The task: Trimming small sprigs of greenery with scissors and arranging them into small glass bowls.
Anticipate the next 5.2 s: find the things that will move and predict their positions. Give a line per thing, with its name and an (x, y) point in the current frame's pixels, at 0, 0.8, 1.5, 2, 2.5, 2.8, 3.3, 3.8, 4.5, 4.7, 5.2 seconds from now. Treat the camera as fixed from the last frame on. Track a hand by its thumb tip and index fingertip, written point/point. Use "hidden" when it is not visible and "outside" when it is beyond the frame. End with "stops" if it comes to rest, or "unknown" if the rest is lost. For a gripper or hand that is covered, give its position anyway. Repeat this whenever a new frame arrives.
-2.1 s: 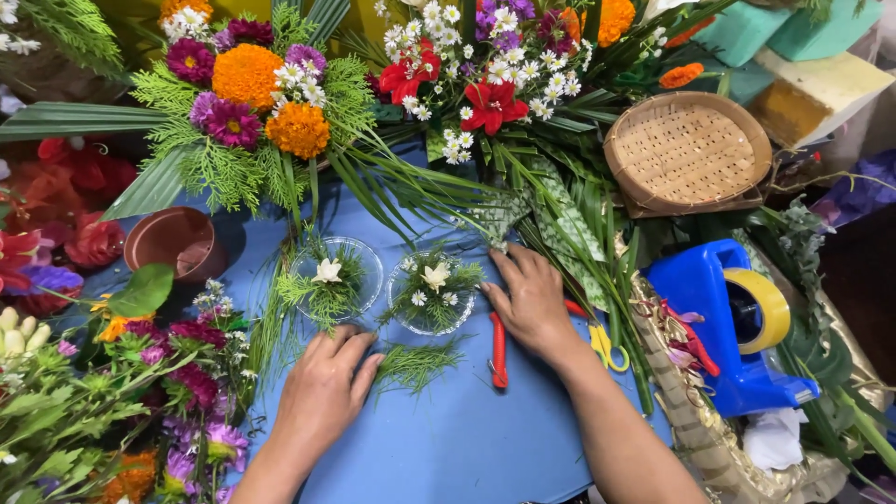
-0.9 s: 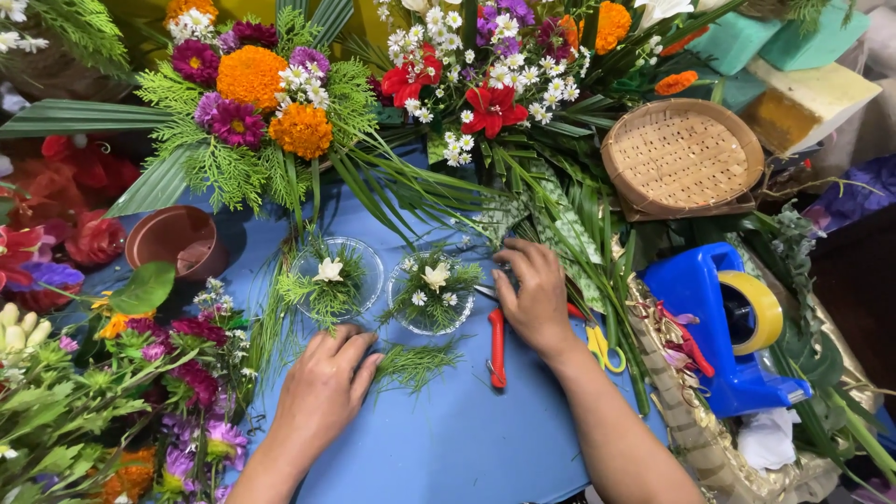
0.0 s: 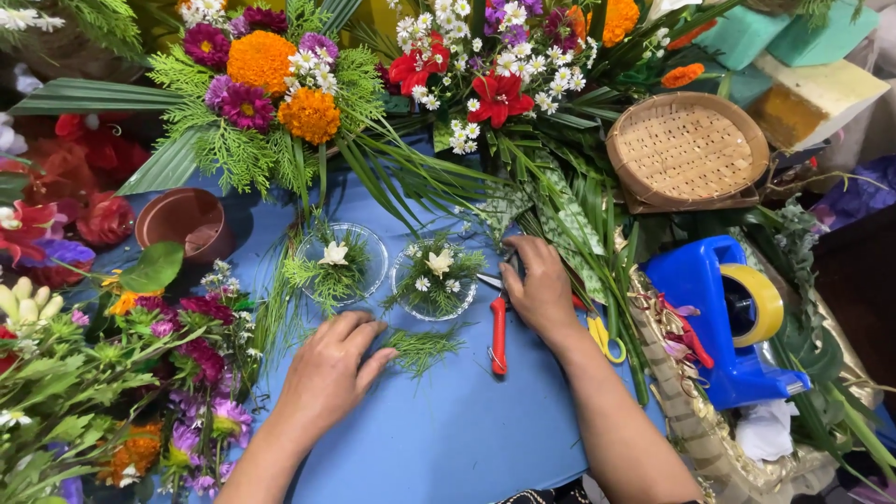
glass bowl with greenery, white blossom and tiny daisies: (434, 280) (434, 280) (440, 267) (441, 248) (440, 249) (437, 247) (435, 267) (430, 279) (435, 272) (432, 271) (428, 256)
left hand: (391, 352)/(380, 326) (378, 344)/(379, 320) (371, 338)/(367, 321) (372, 337)/(367, 319) (382, 343)/(376, 310) (377, 338)/(367, 317) (356, 326)/(345, 318) (390, 346)/(379, 296) (391, 348)/(382, 299) (388, 346)/(383, 306) (382, 348)/(378, 321)
right hand: (505, 267)/(507, 241) (487, 289)/(484, 267) (473, 279)/(478, 249) (491, 260)/(494, 230) (492, 275)/(486, 255) (482, 259)/(487, 232) (475, 276)/(478, 245) (475, 284)/(473, 250) (479, 280)/(484, 241) (494, 272)/(494, 235) (484, 315)/(492, 271)

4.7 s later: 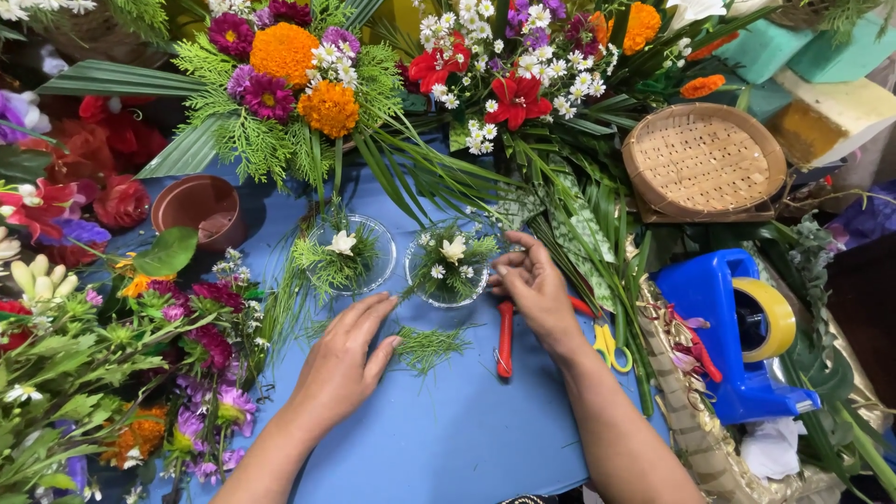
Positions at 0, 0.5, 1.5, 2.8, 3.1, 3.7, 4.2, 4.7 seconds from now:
glass bowl with greenery, white blossom and tiny daisies: (447, 266) (440, 246) stops
small feathery green sprig: hidden hidden hidden (422, 341) (422, 341) (422, 341) (409, 339) (402, 338)
left hand: (396, 341)/(392, 301) (389, 342)/(387, 315) (391, 343)/(390, 316) (398, 361)/(396, 331) (391, 354)/(387, 339) (385, 340)/(383, 339) stops
right hand: (504, 273)/(506, 236) (492, 316)/(501, 273) (470, 328)/(451, 290) (463, 310)/(455, 282) (453, 349)/(448, 322) (453, 330)/(454, 326) (422, 333)/(417, 319) (406, 338)/(418, 337)

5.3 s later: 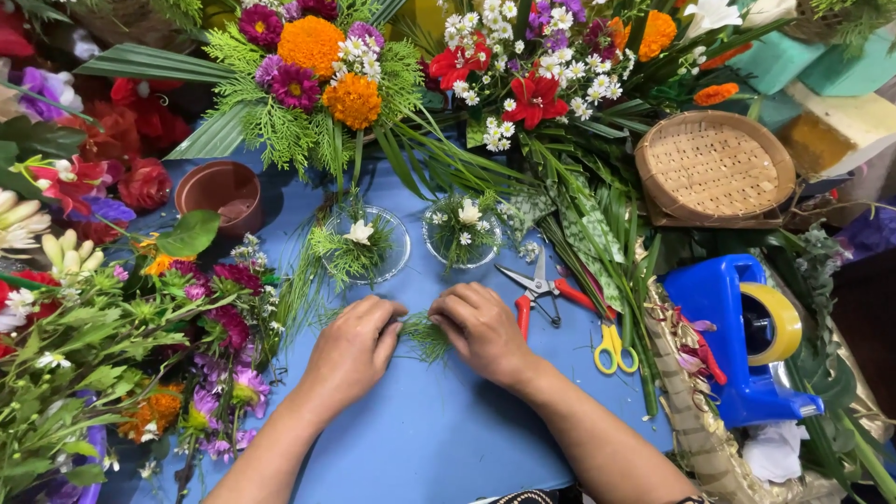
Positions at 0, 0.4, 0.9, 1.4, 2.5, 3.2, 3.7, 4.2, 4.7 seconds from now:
left hand: (397, 328)/(403, 317) (404, 336)/(413, 308) (412, 329)/(417, 316) (405, 321)/(411, 317) (398, 309)/(411, 302) (395, 304)/(412, 301) (406, 309)/(414, 303) (406, 309)/(413, 311) (413, 319)/(418, 328)
right hand: (432, 317)/(434, 314) (433, 315)/(432, 313) (426, 318)/(424, 317) (418, 323)/(416, 318) (427, 313)/(423, 312) (429, 314)/(425, 311) (424, 317)/(421, 316) stops

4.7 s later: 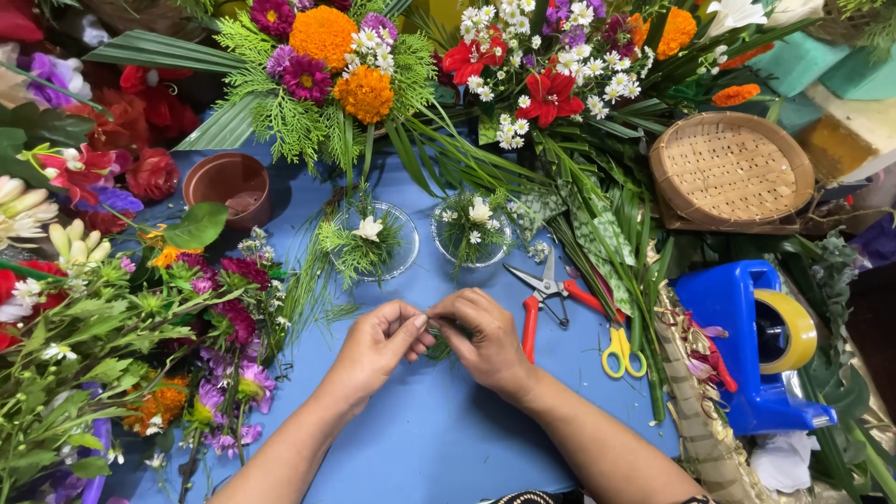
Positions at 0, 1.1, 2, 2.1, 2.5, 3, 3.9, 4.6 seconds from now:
small feathery green sprig: (428, 322) (435, 280) (388, 236) (387, 237) (385, 238) stops
left hand: (423, 319)/(427, 327) (399, 312)/(385, 288) (390, 310)/(357, 272) (388, 309)/(356, 270) (386, 310)/(360, 273) stops
right hand: (434, 318)/(430, 317) (438, 282)/(438, 277) (403, 245)/(405, 244) (404, 244)/(405, 245) (396, 244)/(401, 243) (393, 243)/(400, 243) (392, 246)/(399, 247) (390, 249)/(393, 249)

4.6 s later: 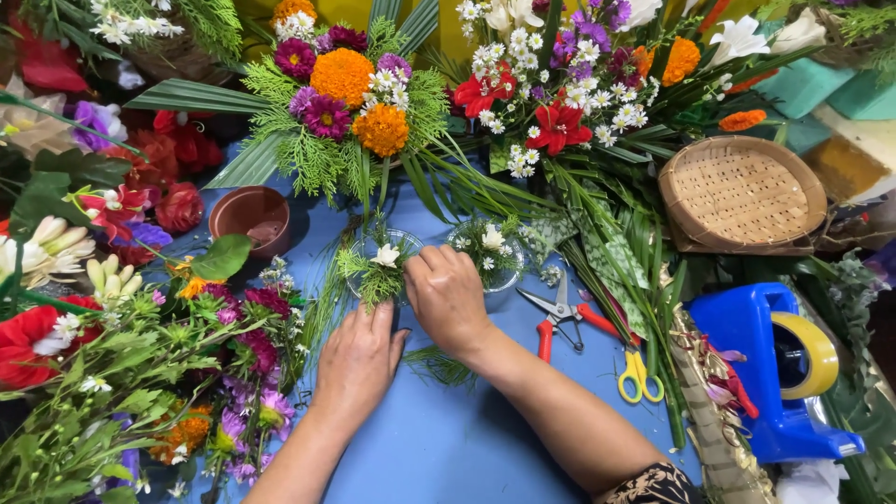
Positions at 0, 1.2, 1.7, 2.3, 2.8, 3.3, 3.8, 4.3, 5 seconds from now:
left hand: (402, 331)/(382, 302) (394, 327)/(379, 310) (396, 327)/(380, 310) (389, 329)/(374, 320) (388, 326)/(376, 315) (388, 326)/(377, 313) (388, 323)/(375, 313) (388, 324)/(378, 308) (390, 323)/(380, 306)
right hand: (409, 273)/(412, 273) (412, 273)/(410, 270) (411, 275)/(410, 273) (419, 276)/(421, 275) (415, 277)/(416, 277) (412, 274)/(408, 273) (429, 295)/(431, 293) (415, 279)/(426, 276) (425, 290)/(433, 279)

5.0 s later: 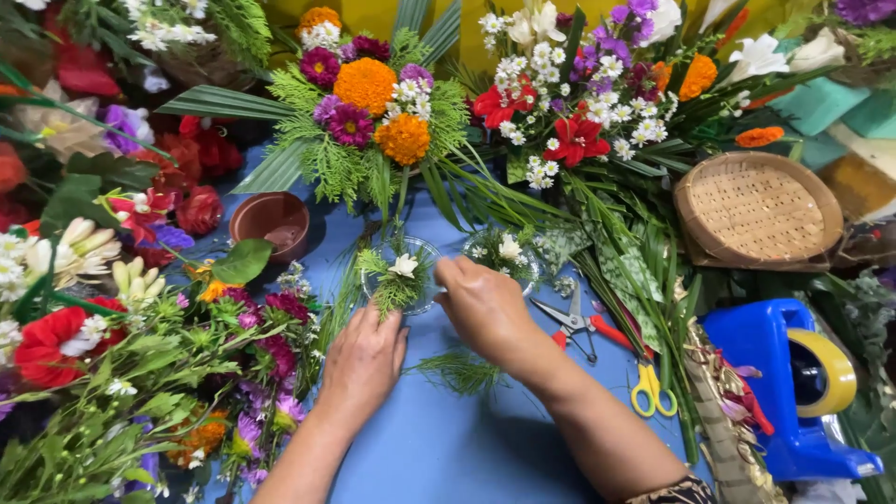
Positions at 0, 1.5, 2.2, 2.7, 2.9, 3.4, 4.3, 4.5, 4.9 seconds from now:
greenery posy with a single white blossom: (398, 277) (396, 275) (400, 278) (393, 280) (392, 279) (387, 274) (364, 271) (363, 272) (369, 276)
left hand: (404, 331)/(395, 314) (407, 325)/(393, 311) (404, 328)/(387, 306) (406, 328)/(394, 303) (403, 327)/(391, 304) (404, 313)/(378, 300) (380, 300)/(350, 285) (381, 300)/(349, 284) (386, 304)/(351, 279)
right hand: (441, 300)/(449, 289) (472, 335)/(479, 336) (464, 345)/(457, 328) (434, 326)/(426, 293) (441, 320)/(428, 289) (433, 328)/(418, 281) (402, 333)/(409, 290) (389, 347)/(421, 304) (419, 327)/(425, 309)

